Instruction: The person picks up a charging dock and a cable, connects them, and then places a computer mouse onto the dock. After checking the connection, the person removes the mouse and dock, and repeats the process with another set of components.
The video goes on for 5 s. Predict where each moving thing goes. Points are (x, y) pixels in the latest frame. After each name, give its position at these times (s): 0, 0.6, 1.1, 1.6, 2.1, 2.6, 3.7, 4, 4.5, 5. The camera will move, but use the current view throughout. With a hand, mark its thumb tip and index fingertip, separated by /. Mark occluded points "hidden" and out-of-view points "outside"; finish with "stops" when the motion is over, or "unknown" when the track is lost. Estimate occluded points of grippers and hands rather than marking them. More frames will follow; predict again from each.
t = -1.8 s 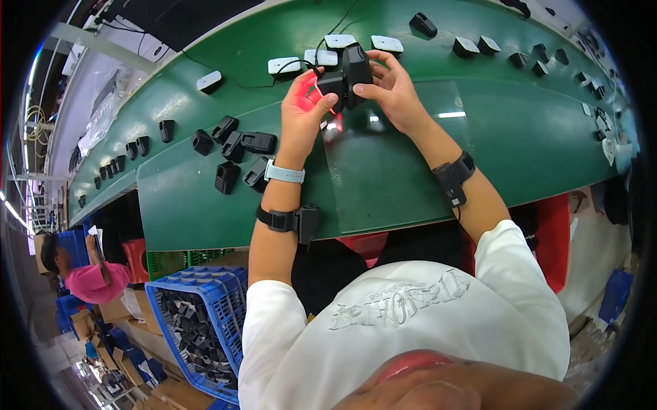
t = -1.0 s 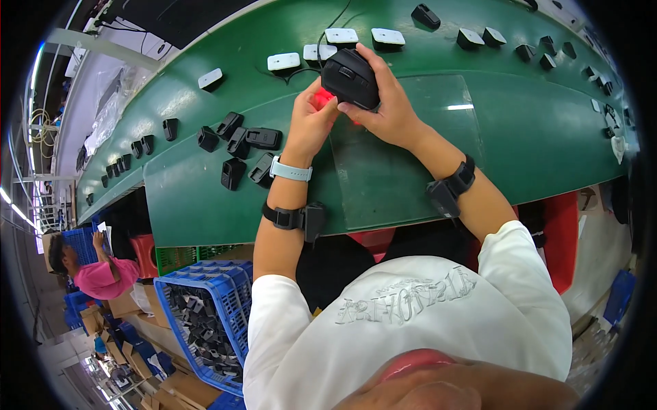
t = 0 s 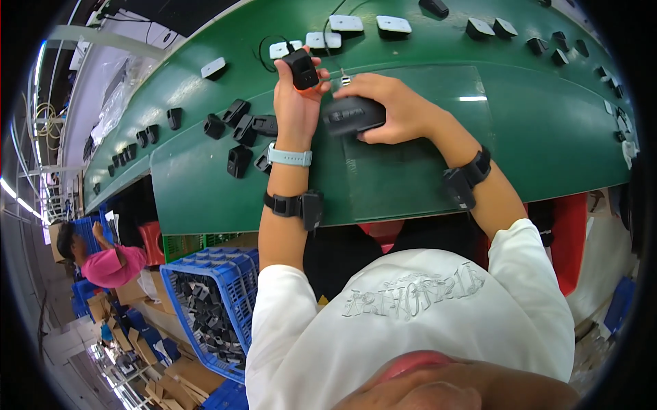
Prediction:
black computer mouse: (354, 116) (368, 132) stops
black charging cable: (269, 39) (370, 43) (375, 42) (382, 34) (378, 33) (405, 20) (381, 35) (380, 39) (374, 45) (376, 40)
black charging dock with white base: (301, 70) (347, 84) (349, 84) (353, 71) (348, 70) (265, 72) (186, 109) stops
black charging dock with white base: (214, 69) (214, 69) (214, 69) (214, 69) (214, 69) (214, 69) (336, 70) (343, 80) stops
left hand: (275, 62)/(309, 52) (345, 70)/(342, 74) (329, 66)/(339, 73) (362, 88)/(344, 64) (355, 85)/(341, 61) (280, 75)/(265, 65) (341, 88)/(318, 59) (352, 98)/(343, 53) (346, 94)/(352, 65) (352, 89)/(348, 64)
right hand: (369, 131)/(342, 97) (356, 102)/(349, 70) (358, 97)/(354, 69) (363, 81)/(362, 56) (359, 78)/(356, 57) (398, 43)/(391, 46) (374, 58)/(366, 57) (371, 64)/(368, 64) (366, 72)/(365, 70) (364, 75)/(364, 59)

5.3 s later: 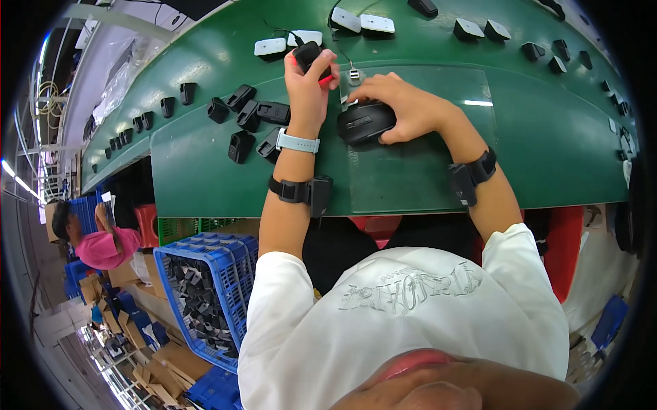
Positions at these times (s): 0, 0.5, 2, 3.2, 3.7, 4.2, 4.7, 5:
black computer mouse: (366, 122) (387, 47) (366, 58) (369, 133) stops
black charging cable: (279, 30) (302, 29) (294, 44) (380, 49) (382, 54) (380, 54) (381, 59) (388, 46)
black charging dock with white base: (311, 59) (343, 59) (324, 77) (353, 81) (353, 83) (353, 83) (353, 83) (350, 72)
left hand: (325, 54)/(314, 52) (339, 60)/(332, 37) (350, 84)/(344, 54) (337, 55)/(347, 61) (331, 55)/(347, 66) (337, 58)/(343, 71) (337, 59)/(341, 71) (345, 65)/(343, 58)
right hand: (386, 137)/(355, 98) (393, 55)/(393, 24) (350, 92)/(375, 34) (360, 94)/(355, 60) (360, 97)/(353, 67) (356, 101)/(352, 70) (354, 105)/(351, 71) (358, 86)/(355, 59)

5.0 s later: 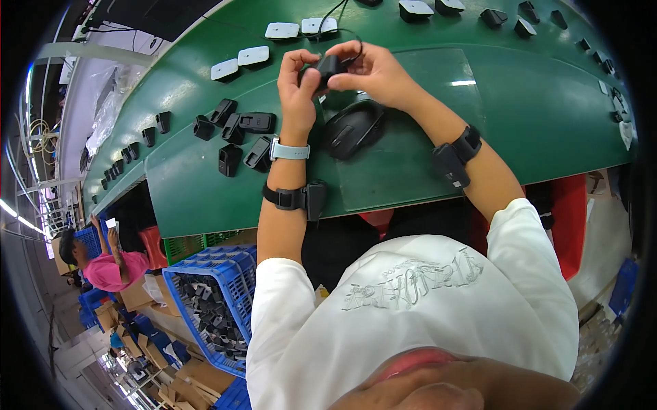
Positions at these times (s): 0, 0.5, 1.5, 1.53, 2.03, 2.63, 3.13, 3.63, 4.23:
black charging cable: (358, 40) (366, 32) (346, 30) (346, 28) (385, 8) (369, 13) (355, 21) (355, 25) (267, 27)
black charging dock with white base: (323, 72) (325, 66) (329, 73) (333, 74) (181, 88) (169, 120) stops
black charging dock with white base: (225, 71) (225, 71) (225, 71) (225, 71) (225, 71) (214, 74) (308, 58) (315, 65) (288, 57)
left hand: (317, 66)/(314, 59) (341, 77)/(322, 51) (344, 77)/(329, 56) (348, 77)/(334, 57) (195, 84)/(178, 92) (220, 84)/(211, 68) (322, 73)/(295, 51) (332, 80)/(311, 53) (313, 61)/(298, 52)
right hand: (334, 85)/(327, 58) (341, 63)/(334, 50) (349, 51)/(344, 54) (351, 51)/(346, 55) (378, 26)/(374, 30) (363, 38)/(362, 40) (350, 39)/(346, 42) (343, 53)/(342, 52) (364, 111)/(334, 75)

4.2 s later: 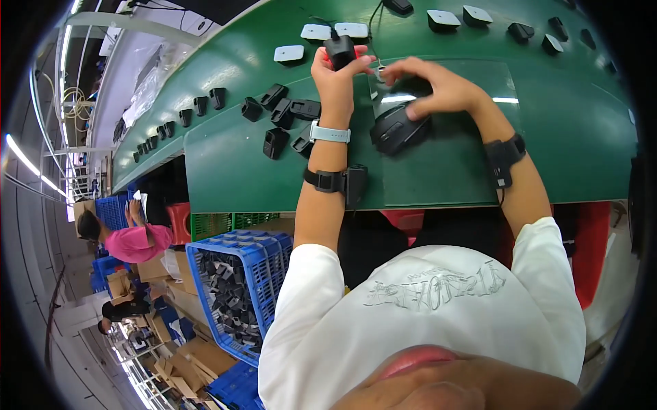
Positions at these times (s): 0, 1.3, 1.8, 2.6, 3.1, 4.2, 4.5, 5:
black computer mouse: (400, 128) (404, 48) (398, 42) (395, 48) (395, 120) stops
black charging cable: (323, 19) (326, 22) hidden hidden (345, 25) (424, 48) (426, 56) (410, 63)
black charging dock with white base: (340, 51) (381, 56) (386, 64) (363, 54) (349, 49) (382, 76) (381, 77) (381, 69)
left hand: (366, 57)/(352, 46) (387, 64)/(367, 38) (373, 54)/(380, 45) (367, 60)/(382, 50) (322, 42)/(344, 41) (386, 71)/(381, 59) (393, 79)/(381, 53) (383, 73)/(379, 45)
right hand: (411, 111)/(385, 73) (408, 48)/(400, 23) (396, 64)/(405, 15) (388, 72)/(407, 21) (410, 129)/(382, 103) (392, 99)/(382, 65) (393, 101)/(382, 64) (388, 93)/(384, 52)

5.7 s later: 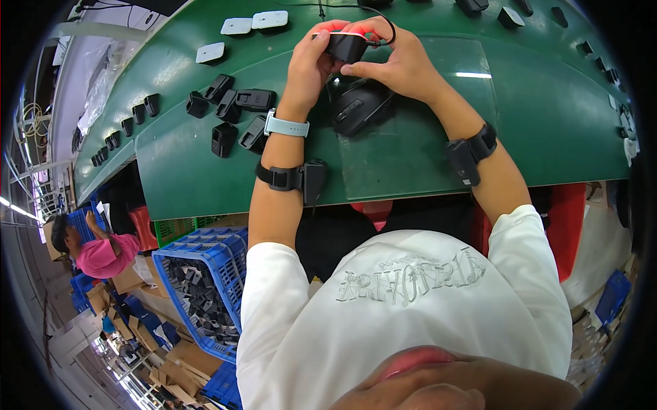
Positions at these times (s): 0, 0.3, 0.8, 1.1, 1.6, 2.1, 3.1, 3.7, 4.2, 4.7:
black computer mouse: (362, 107) (362, 107) (362, 107) (362, 107) (362, 107) (362, 107) (362, 107) (362, 107) (361, 107) (368, 26)
black charging cable: (390, 25) (387, 19) (401, 10) (391, 7) outside (365, 1) (380, 8) (357, 35) (274, 7) (267, 8)
black charging dock with white base: (346, 46) (344, 44) (349, 28) (346, 33) (345, 37) (274, 56) (160, 94) stops
black charging dock with white base: (210, 53) (210, 53) (210, 53) (210, 53) (210, 53) (210, 53) (269, 26) (326, 50) (286, 35) (305, 35)
left hand: (322, 29)/(346, 25) (316, 28)/(343, 22) (315, 31)/(334, 15) (351, 53)/(336, 18) (357, 48)/(345, 21) (294, 52)/(266, 39) (295, 34)/(274, 8) (346, 66)/(324, 37) (310, 34)/(293, 27) (307, 33)/(308, 23)
right hand: (351, 70)/(354, 37) (347, 68)/(351, 34) (366, 40)/(359, 27) (364, 36)/(353, 28) (373, 21)/(361, 24) (382, 15)/(370, 18) (370, 28)/(368, 28) (357, 43)/(355, 42) (385, 123)/(340, 73) (379, 39)/outside

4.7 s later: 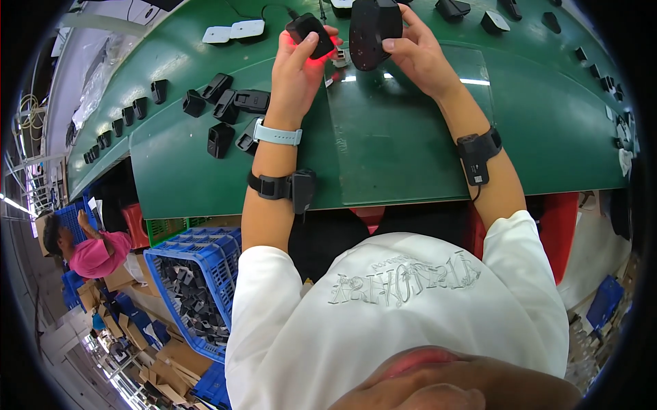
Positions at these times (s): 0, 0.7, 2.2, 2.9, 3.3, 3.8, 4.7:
black computer mouse: (375, 31) (375, 30) (365, 124) stops
black charging cable: (273, 6) (299, 1) (326, 17) (388, 41) (382, 33) (386, 35) (399, 25)
black charging dock with white base: (310, 36) (337, 40) (313, 52) (347, 66) (341, 61) (341, 59) (347, 49)
left hand: (311, 34)/(313, 23) (342, 51)/(321, 16) (286, 34)/(313, 33) (329, 39)/(336, 45) (321, 35)/(333, 45) (321, 36)/(336, 43) (350, 65)/(337, 37)
right hand: (384, 44)/(374, 3) (370, 48)/(379, 4) (354, 112)/(352, 72) (353, 92)/(341, 54) (352, 83)/(345, 49) (355, 75)/(347, 43) (360, 64)/(354, 33)

